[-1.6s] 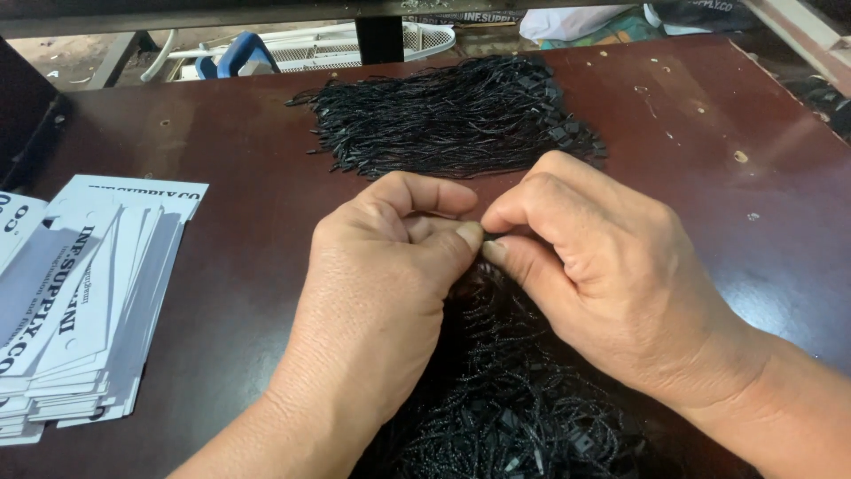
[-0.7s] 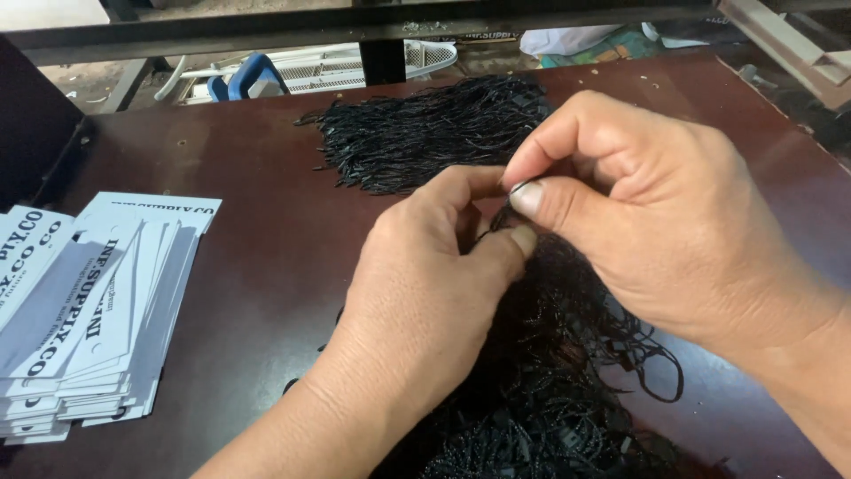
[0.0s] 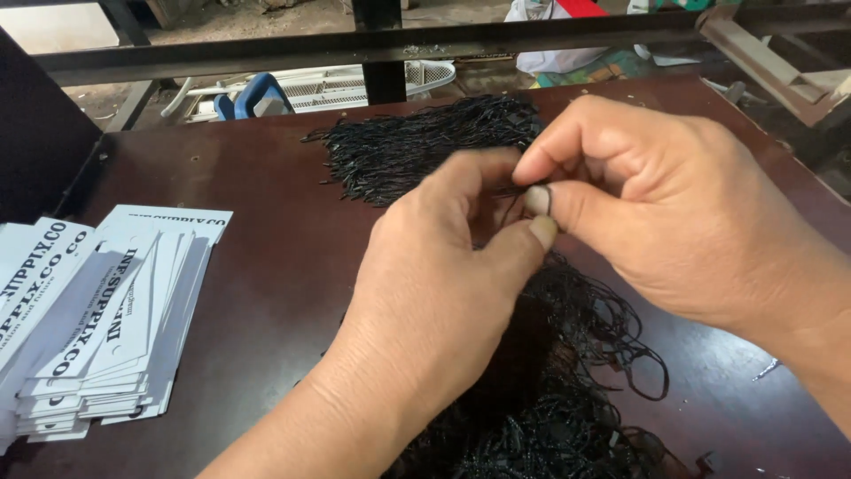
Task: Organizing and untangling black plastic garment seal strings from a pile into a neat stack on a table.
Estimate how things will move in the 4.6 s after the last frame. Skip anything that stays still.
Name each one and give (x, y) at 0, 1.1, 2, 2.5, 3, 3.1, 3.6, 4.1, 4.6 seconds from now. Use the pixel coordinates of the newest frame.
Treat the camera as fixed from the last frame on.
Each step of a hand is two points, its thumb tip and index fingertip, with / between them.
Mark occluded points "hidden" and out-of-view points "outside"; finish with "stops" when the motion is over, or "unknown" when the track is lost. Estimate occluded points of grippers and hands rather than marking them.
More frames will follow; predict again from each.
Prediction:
black seal string: (521, 200) (558, 213) (538, 207) (554, 181) (579, 169) (575, 177) (538, 214) (535, 229) (529, 231)
left hand: (538, 218)/(513, 171) (512, 227)/(482, 170) (490, 197)/(471, 155) (545, 142)/(514, 131) (485, 210)/(481, 227) (478, 222)/(478, 241) (428, 225)/(417, 268) (425, 241)/(419, 279) (413, 242)/(415, 271)
right hand: (546, 193)/(529, 183) (575, 194)/(536, 203) (560, 207)/(551, 211) (602, 141)/(597, 140) (683, 117)/(681, 113) (691, 124)/(688, 121) (652, 196)/(643, 196) (645, 207)/(633, 205) (647, 210)/(636, 206)

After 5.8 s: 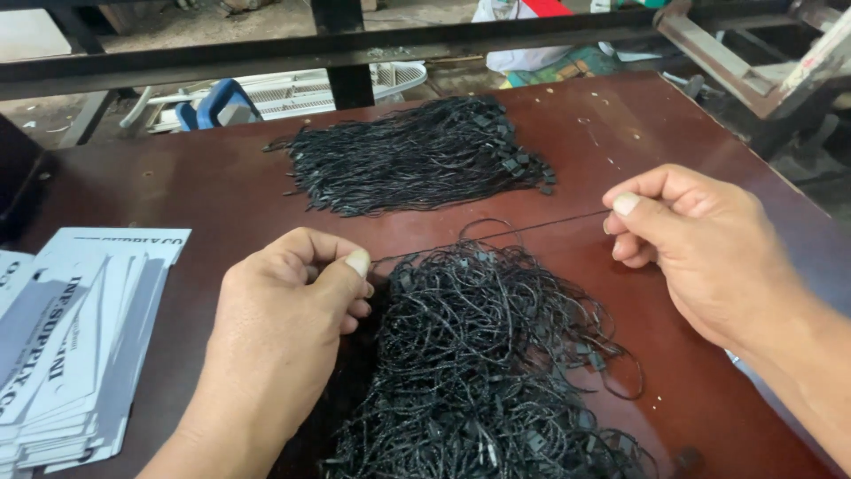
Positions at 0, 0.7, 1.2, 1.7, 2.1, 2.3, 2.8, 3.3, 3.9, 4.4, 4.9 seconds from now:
black seal string: (489, 237) (463, 150) (438, 136) (426, 138) hidden hidden hidden hidden hidden hidden hidden
left hand: (356, 258)/(371, 278) (320, 168)/(335, 211) (314, 150)/(318, 179) (317, 148)/(324, 168) (299, 158)/(289, 141) (378, 237)/(386, 232) (407, 287)/(408, 292) stops
right hand: (621, 203)/(611, 205) (599, 129)/(594, 135) (548, 116)/(545, 120) (526, 120)/(522, 122) (572, 129)/(562, 118) (539, 248)/(522, 238) (525, 303)/(509, 278) (521, 313)/(512, 283) (520, 323)/(512, 292) (530, 291)/(501, 261) (513, 346)/(523, 315)

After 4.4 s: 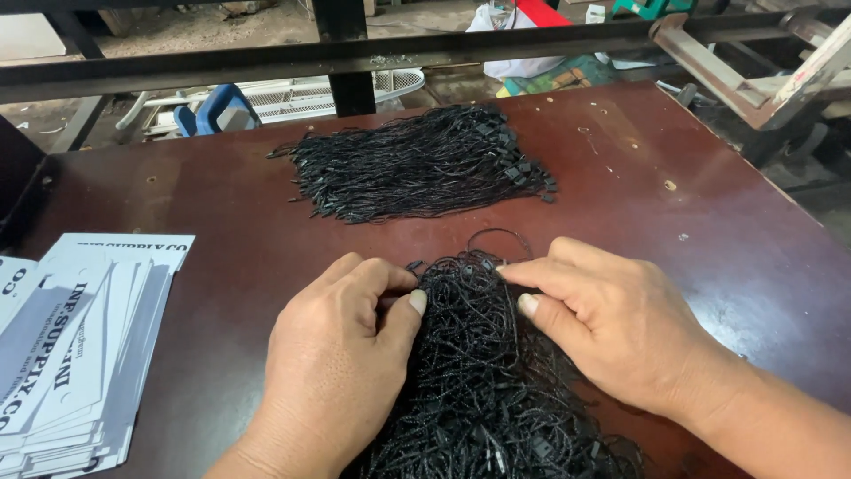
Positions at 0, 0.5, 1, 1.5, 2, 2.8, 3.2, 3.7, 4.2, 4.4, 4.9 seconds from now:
black seal string: hidden hidden hidden hidden hidden (568, 347) (575, 322) (561, 316) (554, 315) (536, 302) (510, 269)
left hand: (413, 297)/(414, 300) (413, 296)/(414, 299) (414, 297)/(412, 295) (399, 291)/(399, 283) (395, 283)/(398, 277) (395, 287)/(398, 284) (393, 284)/(401, 283) (439, 273)/(446, 252) (447, 256)/(463, 230) (505, 304)/(497, 223) (522, 290)/(534, 263)
right hand: (533, 297)/(504, 268) (517, 352)/(527, 321) (550, 285)/(548, 287) (546, 288)/(535, 271) (558, 339)/(543, 306) (584, 350)/(606, 356) (610, 335)/(640, 345) (563, 317)/(561, 319) (571, 314)/(541, 309) (545, 302)/(530, 300) (534, 268)/(512, 268)

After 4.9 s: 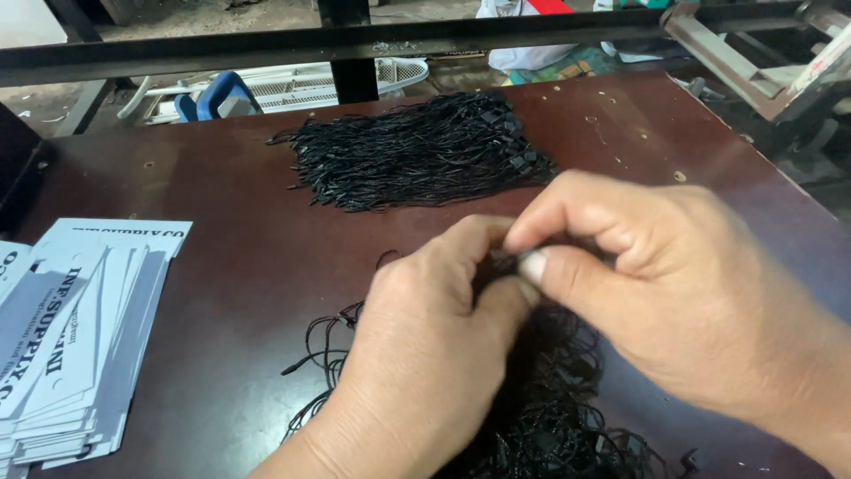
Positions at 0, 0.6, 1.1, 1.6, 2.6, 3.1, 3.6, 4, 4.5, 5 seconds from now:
black seal string: (516, 259) (587, 242) (556, 259) (555, 252) (548, 280) (536, 269) (535, 275) (529, 257) (559, 264) (531, 260)
left hand: (529, 281)/(541, 253) (446, 274)/(454, 291) (572, 274)/(546, 209) (572, 262)/(575, 263) (490, 270)/(494, 293) (466, 283)/(467, 293) (476, 300)/(510, 283) (476, 276)/(510, 253) (416, 291)/(459, 268) (546, 275)/(559, 242)
right hand: (541, 258)/(518, 258) (609, 216)/(590, 204) (573, 260)/(534, 246) (554, 253)/(555, 258) (560, 261)/(544, 271) (585, 265)/(567, 259) (594, 267)/(569, 249) (565, 266)/(540, 273) (609, 239)/(579, 234) (547, 240)/(528, 252)

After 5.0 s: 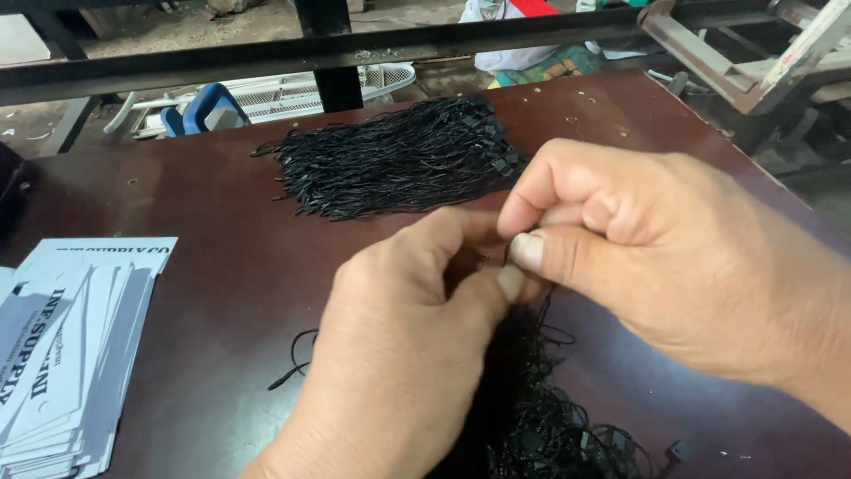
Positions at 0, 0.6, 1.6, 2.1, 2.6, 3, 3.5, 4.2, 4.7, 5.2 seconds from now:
black seal string: (512, 259) (510, 282) (507, 220) (454, 207) (411, 204) (415, 214) (416, 157) (413, 157) hidden hidden
left hand: (524, 274)/(538, 241) (550, 308)/(552, 226) (420, 232)/(415, 293) (388, 211)/(406, 233) (282, 203)/(301, 229) (294, 227)/(306, 254) (303, 162)/(310, 178) (298, 172)/(308, 177) (352, 236)/(362, 218) (437, 316)/(406, 341)
right hand: (527, 240)/(509, 251) (516, 249)/(522, 272) (558, 213)/(552, 226) (526, 249)/(490, 188) (509, 197)/(486, 209) (529, 198)/(513, 193) (514, 137)/(516, 125) (509, 137)/(503, 114) (589, 197)/(574, 182) (546, 271)/(565, 288)

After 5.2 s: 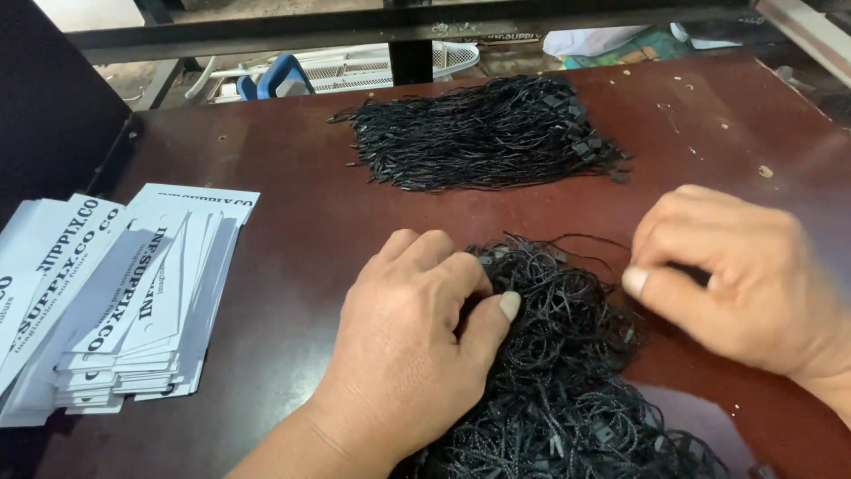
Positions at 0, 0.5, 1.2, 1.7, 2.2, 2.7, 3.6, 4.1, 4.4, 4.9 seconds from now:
tangled pile of black strings: (539, 366) (539, 366) (519, 367) (545, 377) (540, 371) (543, 366) (555, 371) (528, 359) (523, 354) (531, 361)
left hand: (506, 296)/(472, 317) (463, 277)/(462, 274) (451, 277)/(480, 252) (515, 261)/(497, 241) (481, 264)/(515, 246) (488, 276)/(510, 261) (525, 246)/(532, 212) (470, 230)/(484, 217) (454, 215)/(486, 189) outside/(546, 305)
right hand: (625, 263)/(644, 285) (614, 250)/(613, 259) (533, 258)/(517, 252) (546, 251)/(547, 254) (533, 267)/(535, 271) (550, 254)/(522, 235) (582, 262)/(570, 243) (579, 237)/(572, 213) (583, 223)/(599, 203) (582, 227)/(575, 209)

